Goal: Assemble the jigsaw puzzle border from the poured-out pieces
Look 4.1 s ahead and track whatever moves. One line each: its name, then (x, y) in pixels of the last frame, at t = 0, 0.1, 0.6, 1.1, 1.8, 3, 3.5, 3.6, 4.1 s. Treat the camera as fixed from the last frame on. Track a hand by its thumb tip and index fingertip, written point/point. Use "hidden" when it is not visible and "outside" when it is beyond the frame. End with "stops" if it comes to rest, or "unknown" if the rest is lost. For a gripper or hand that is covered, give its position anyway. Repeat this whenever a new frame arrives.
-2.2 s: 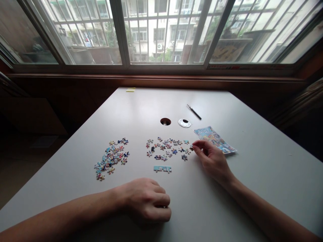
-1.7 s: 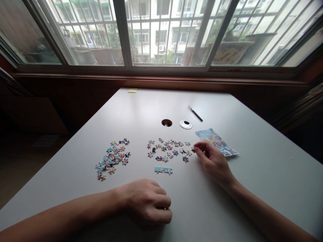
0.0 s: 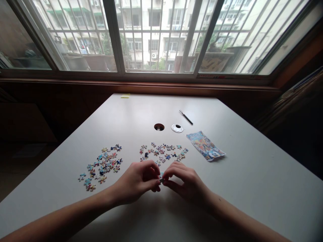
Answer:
light blue puzzle edge piece: (160, 178) (161, 178) (161, 180) (169, 173) (169, 175) stops
left hand: (165, 183)/(160, 179) (165, 183)/(159, 177) (165, 183)/(159, 179) (153, 187)/(162, 180) (154, 191)/(165, 182) (153, 189)/(165, 183) (154, 189)/(166, 183) (154, 189)/(165, 183) (151, 178)/(158, 180)
right hand: (165, 183)/(164, 182) (165, 183)/(165, 182) (167, 184)/(166, 186) (176, 174)/(177, 177) (175, 175)/(176, 178) (175, 176)/(172, 176) (174, 178)/(171, 179) stops

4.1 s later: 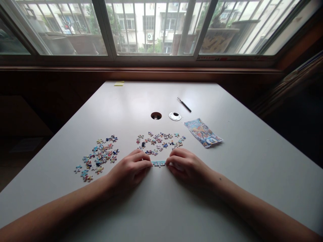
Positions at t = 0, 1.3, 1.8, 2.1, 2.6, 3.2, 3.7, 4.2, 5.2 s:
teal green puzzle edge piece: (177, 135) (177, 135) (177, 135) (177, 135) (177, 135) (179, 136) (183, 140) (170, 164) (170, 165)
right hand: (171, 166)/(167, 166) (171, 167)/(167, 167) (170, 167)/(167, 168) (171, 167)/(167, 168) (185, 142)/(186, 147) (182, 137)/(180, 137) (184, 139)/(184, 136) (174, 165)/(171, 166) (175, 165)/(174, 165)

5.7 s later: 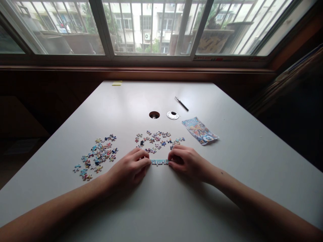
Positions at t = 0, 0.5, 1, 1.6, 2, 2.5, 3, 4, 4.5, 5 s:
left hand: (147, 167)/(151, 167) (147, 166)/(151, 168) (147, 166)/(151, 167) (144, 165)/(150, 163) (146, 166)/(152, 164) (146, 167)/(157, 164) (143, 164)/(147, 163) (146, 177)/(144, 179) stops
right hand: (172, 163)/(170, 162) (172, 163)/(170, 163) (171, 163)/(167, 162) (172, 164)/(168, 165) (171, 166)/(165, 162) (170, 168)/(163, 163) (171, 167)/(170, 163) (172, 165)/(184, 167) (172, 165)/(185, 169) (180, 143)/(183, 149)

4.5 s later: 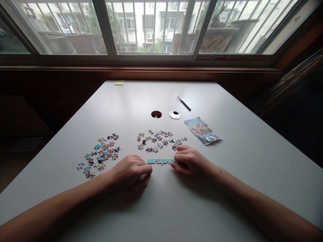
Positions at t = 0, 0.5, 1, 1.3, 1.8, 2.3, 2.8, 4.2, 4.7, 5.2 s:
right hand: (174, 164)/(187, 168) (183, 143)/(185, 149) (184, 140)/(180, 136) (184, 141)/(182, 140) (191, 141)/(186, 135) (190, 144)/(184, 138) (190, 144)/(184, 138) (190, 141)/(183, 135) (188, 137)/(183, 135) (187, 136)/(182, 137)

